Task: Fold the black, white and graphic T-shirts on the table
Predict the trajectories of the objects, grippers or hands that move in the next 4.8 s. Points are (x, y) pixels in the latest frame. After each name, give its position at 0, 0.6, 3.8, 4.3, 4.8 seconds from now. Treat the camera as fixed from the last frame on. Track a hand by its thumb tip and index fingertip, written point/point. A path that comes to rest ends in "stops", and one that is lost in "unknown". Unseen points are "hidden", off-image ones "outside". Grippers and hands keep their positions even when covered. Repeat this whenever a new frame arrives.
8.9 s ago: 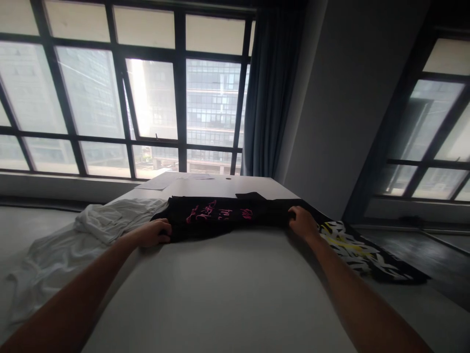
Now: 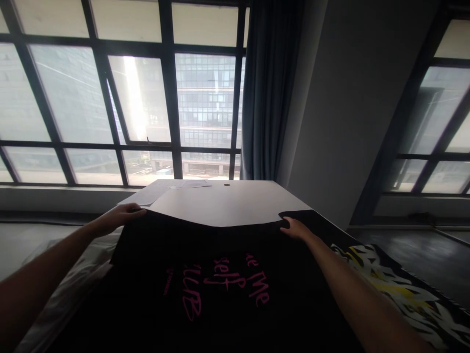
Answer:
black T-shirt with pink lettering: (217, 284) (212, 273) (212, 264) (214, 291) (216, 283)
right hand: (282, 229)/(283, 217) (277, 218)/(279, 210) (312, 279)/(302, 261) (330, 293)/(326, 277) (313, 262)/(306, 259)

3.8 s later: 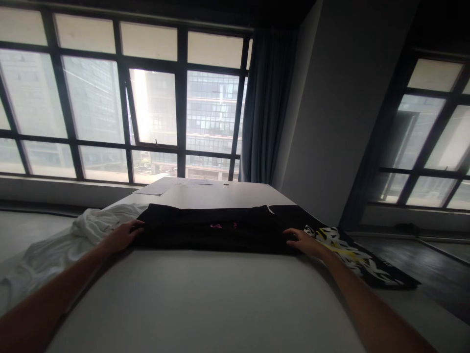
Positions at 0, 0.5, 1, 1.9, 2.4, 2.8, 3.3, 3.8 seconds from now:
black T-shirt with pink lettering: (215, 229) (216, 245) (217, 245) (216, 246) (215, 250) (210, 251) (210, 248) (208, 234)
left hand: (147, 228)/(145, 225) (136, 232)/(124, 243) (145, 218)/(143, 214) (139, 226)/(141, 225) unknown
right hand: (287, 244)/(282, 234) (298, 251)/(298, 245) (290, 236)/(286, 235) (290, 236)/(294, 242) (281, 227)/(284, 228) (272, 215)/(270, 210) (273, 216)/(271, 205) (266, 219)/(275, 215)

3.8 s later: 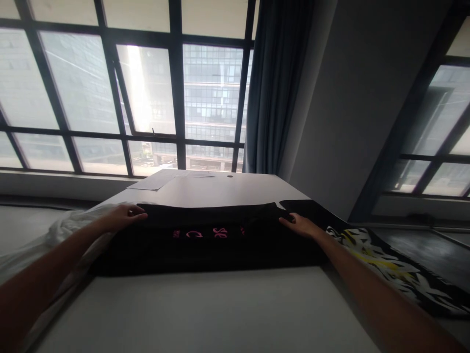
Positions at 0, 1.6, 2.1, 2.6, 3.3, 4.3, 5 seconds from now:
black T-shirt with pink lettering: (210, 238) (217, 256) (209, 253) (207, 252) (210, 249) (210, 253) (207, 254)
left hand: (147, 216)/(142, 214) (126, 248)/(117, 248) unknown
right hand: (279, 219)/(288, 214) (307, 250)/(310, 244) (289, 225)/(286, 219) (283, 242)/(280, 238) (296, 244)/(299, 240) (276, 223)/(277, 218) (273, 223)/(270, 215)

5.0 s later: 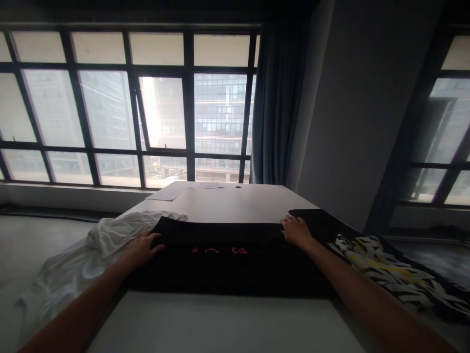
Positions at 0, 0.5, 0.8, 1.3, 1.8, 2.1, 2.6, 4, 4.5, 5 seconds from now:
black T-shirt with pink lettering: (224, 257) (228, 256) (228, 256) (218, 255) (213, 256) (217, 254) (231, 245) (245, 249) (272, 268) (252, 262)
left hand: (162, 244)/(159, 234) (157, 231)/(157, 226) (156, 234)/(157, 228) (149, 245)/(152, 239) unknown
right hand: (284, 229)/(281, 222) (299, 241)/(307, 240) (297, 240)/(299, 236) (283, 210)/(278, 205) (273, 207)/(269, 201) (268, 194)/(261, 188) (263, 207)/(257, 191) (309, 244)/(299, 234) (278, 186)/(278, 181) unknown

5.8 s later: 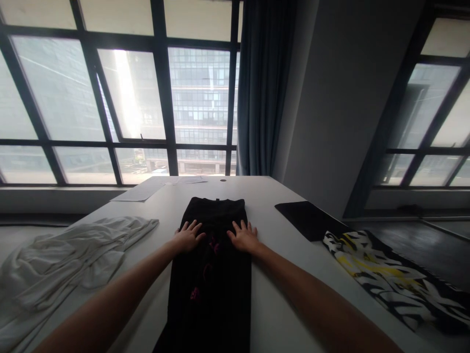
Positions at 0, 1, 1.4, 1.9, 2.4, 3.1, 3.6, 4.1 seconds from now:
black T-shirt with pink lettering: (213, 267) (219, 258) (213, 261) (214, 270) (218, 284) (218, 290) (215, 298) (216, 291)
left hand: (206, 233)/(202, 223) (201, 225)/(197, 213) (193, 259)/(186, 239) (185, 297)/(185, 275) (169, 322)/(171, 275) outside/(175, 337) outside (204, 333)/(210, 293)
right hand: (227, 231)/(234, 222) (234, 219)/(240, 208) (244, 259)/(244, 234) (240, 301)/(242, 269) (273, 315)/(266, 287) (229, 340)/(248, 333) (231, 324)/(241, 335) (231, 311)/(239, 310)

